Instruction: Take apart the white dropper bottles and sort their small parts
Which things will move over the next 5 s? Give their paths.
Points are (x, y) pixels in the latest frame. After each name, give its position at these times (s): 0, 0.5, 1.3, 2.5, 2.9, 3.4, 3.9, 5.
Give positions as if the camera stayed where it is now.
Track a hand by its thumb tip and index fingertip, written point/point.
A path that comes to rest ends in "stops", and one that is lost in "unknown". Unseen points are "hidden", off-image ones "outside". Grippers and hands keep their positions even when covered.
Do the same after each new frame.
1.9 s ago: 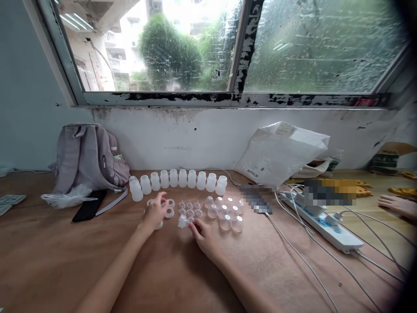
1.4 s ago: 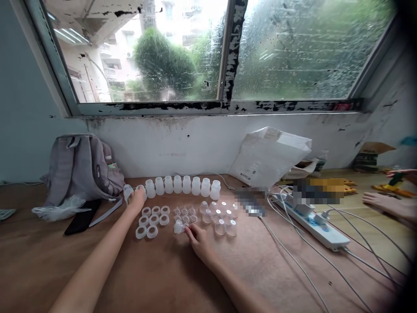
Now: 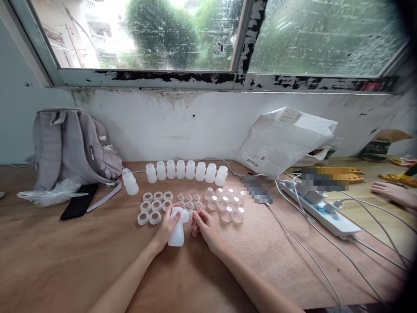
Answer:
white plastic bottle: (177, 229) (178, 233) (179, 233) (178, 233) (176, 235) (175, 236) (176, 238) (179, 239)
white collar with clear teat: (186, 216) (191, 217) (192, 218) (193, 219) (193, 223) (193, 225) (193, 227) (196, 231)
left hand: (180, 213)/(179, 204) (187, 239)/(185, 205) (188, 236)/(187, 212) (184, 229)/(187, 220) (182, 228)/(188, 228) (182, 228)/(190, 229) (183, 230)/(188, 232) (188, 238)/(191, 229)
right hand: (195, 212)/(195, 220) (201, 209)/(203, 219) (200, 210)/(206, 221) (196, 226)/(194, 212) (199, 235)/(195, 217) (197, 234)/(195, 219) (195, 231)/(192, 223) (192, 223)/(195, 228)

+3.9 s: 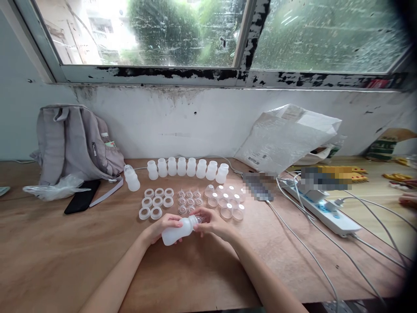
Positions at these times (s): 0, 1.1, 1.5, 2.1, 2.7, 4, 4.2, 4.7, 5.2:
white plastic bottle: (176, 232) (180, 233) (187, 228) (184, 222) (186, 218) (187, 219) (187, 219) (187, 220) (185, 224)
white collar with clear teat: (194, 222) (196, 226) (198, 222) (196, 213) (195, 207) (197, 210) (197, 210) (197, 212) (196, 219)
clear dome cap: (212, 200) (212, 200) (212, 200) (212, 200) (212, 200) (210, 205) (206, 207) (204, 210) (204, 219)
left hand: (184, 225)/(188, 227) (188, 232)/(191, 225) (191, 235)/(193, 214) (192, 233)/(191, 213) (190, 224)/(187, 204) (188, 226)/(189, 207) (188, 227)/(190, 207) (188, 228)/(190, 208) (186, 234)/(191, 211)
right hand: (195, 226)/(192, 218) (193, 218)/(195, 224) (195, 215)/(198, 218) (194, 216)/(194, 211) (198, 209)/(198, 200) (206, 204)/(209, 203) (203, 206)/(206, 206) (202, 209)/(204, 207) (204, 215)/(203, 213)

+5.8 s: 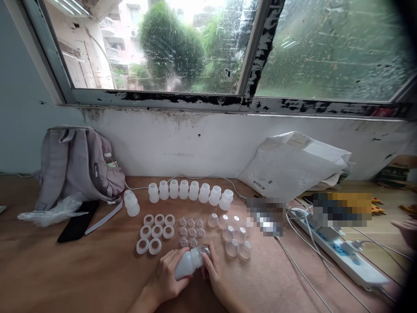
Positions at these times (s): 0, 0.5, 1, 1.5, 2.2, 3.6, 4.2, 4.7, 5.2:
white plastic bottle: (186, 265) (183, 265) (186, 269) (185, 269) (144, 199) stops
white collar with clear teat: (196, 257) (191, 256) (186, 260) (184, 259) (143, 189) stops
clear dome cap: (199, 253) (193, 249) (186, 252) (183, 252) (142, 184) (140, 187) stops
white screw collar ring: (155, 246) (155, 246) (155, 246) (155, 246) (155, 246) (155, 247) (189, 250) (191, 252) (193, 254)
clear silicone teat: (193, 244) (193, 244) (193, 244) (193, 244) (193, 244) (195, 245) (194, 248) (195, 252) (196, 254)
left hand: (186, 275)/(191, 250) (187, 274)/(185, 252) (179, 269)/(180, 246) (183, 259)/(186, 250) (148, 186)/(145, 181) (161, 252)/(157, 250) (190, 257)/(189, 242) (193, 261)/(193, 243) (194, 264)/(194, 246)

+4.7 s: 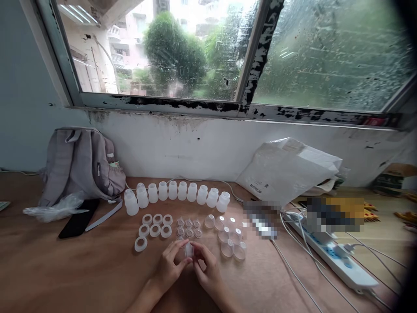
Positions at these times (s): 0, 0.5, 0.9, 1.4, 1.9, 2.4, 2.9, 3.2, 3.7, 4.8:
white screw collar ring: (188, 250) (189, 253) (189, 251) (190, 251) (187, 252) (186, 255) stops
left hand: (189, 258)/(189, 241) (189, 261)/(191, 244) (186, 258)/(188, 241) (187, 256)/(188, 243) (185, 257)/(187, 249) (185, 257)/(187, 252) stops
right hand: (194, 259)/(190, 244) (193, 254)/(193, 249) (197, 248)/(192, 246) (193, 248)/(192, 247) (189, 256)/(189, 251) (189, 253)/(188, 253) (190, 251)/(191, 258) (189, 251)/(188, 255) (188, 251)/(188, 257) (189, 255)/(189, 257)

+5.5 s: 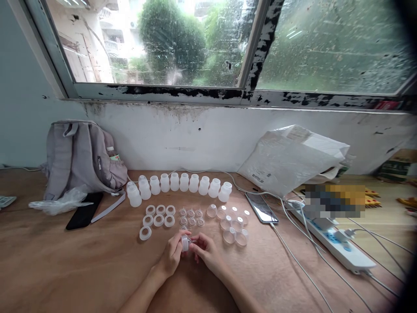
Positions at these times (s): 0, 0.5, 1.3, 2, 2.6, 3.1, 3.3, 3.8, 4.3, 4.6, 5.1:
white screw collar ring: (185, 243) (185, 244) (190, 233) (193, 231) (194, 226) (195, 224) (195, 224) (196, 237) (192, 243) (192, 246) (195, 247)
clear silicone teat: (190, 243) (189, 245) (194, 236) (197, 232) (198, 229) (199, 226) (199, 226) (202, 235) (198, 240) (198, 243) (200, 244)
white plastic bottle: (155, 185) (155, 185) (155, 185) (158, 192) (178, 236) (173, 243) (178, 248) (178, 250) (176, 251) (176, 252) (182, 253)
left hand: (183, 240)/(191, 236) (192, 242)/(190, 248) (178, 216)/(178, 210) (161, 191)/(160, 190) (174, 224)/(169, 213) (178, 235)/(183, 227) (182, 248)/(186, 233) (183, 248)/(184, 240) (183, 250)/(185, 241) (183, 254)/(184, 242) (187, 261)/(187, 243)
right hand: (191, 243)/(191, 243) (192, 243)/(198, 255) (197, 237)/(198, 246) (200, 235)/(200, 243) (201, 231)/(199, 235) (202, 227)/(201, 231) (203, 227)/(201, 230) (204, 231)/(206, 233) (201, 235)/(202, 238) (199, 234)/(205, 246) (200, 235)/(206, 246)

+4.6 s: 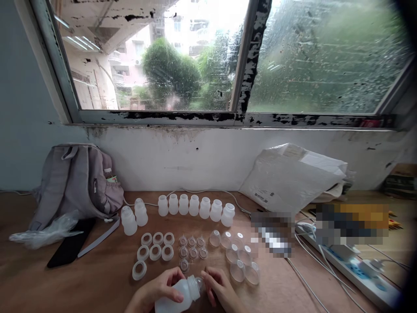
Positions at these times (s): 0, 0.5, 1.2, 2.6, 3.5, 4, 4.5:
white screw collar ring: (194, 288) (197, 289) (196, 272) (186, 267) (194, 267) stops
clear silicone teat: (200, 284) (203, 285) (197, 265) (188, 259) (198, 258) stops
white plastic bottle: (173, 299) (181, 300) (192, 289) (180, 281) (187, 280) stops
clear dome cap: (215, 238) (215, 238) (215, 238) (209, 231) (200, 255) (198, 255) (196, 255)
left hand: (182, 301)/(184, 283) (187, 312)/(187, 284) (204, 308)/(204, 292) (193, 284)/(187, 273) (197, 289)/(192, 269) stops
right hand: (201, 270)/(209, 287) (203, 272)/(210, 288) (201, 282)/(193, 270) (209, 235)/(209, 227) (208, 257)/(202, 244) (207, 258)/(200, 246) (203, 259)/(199, 247)

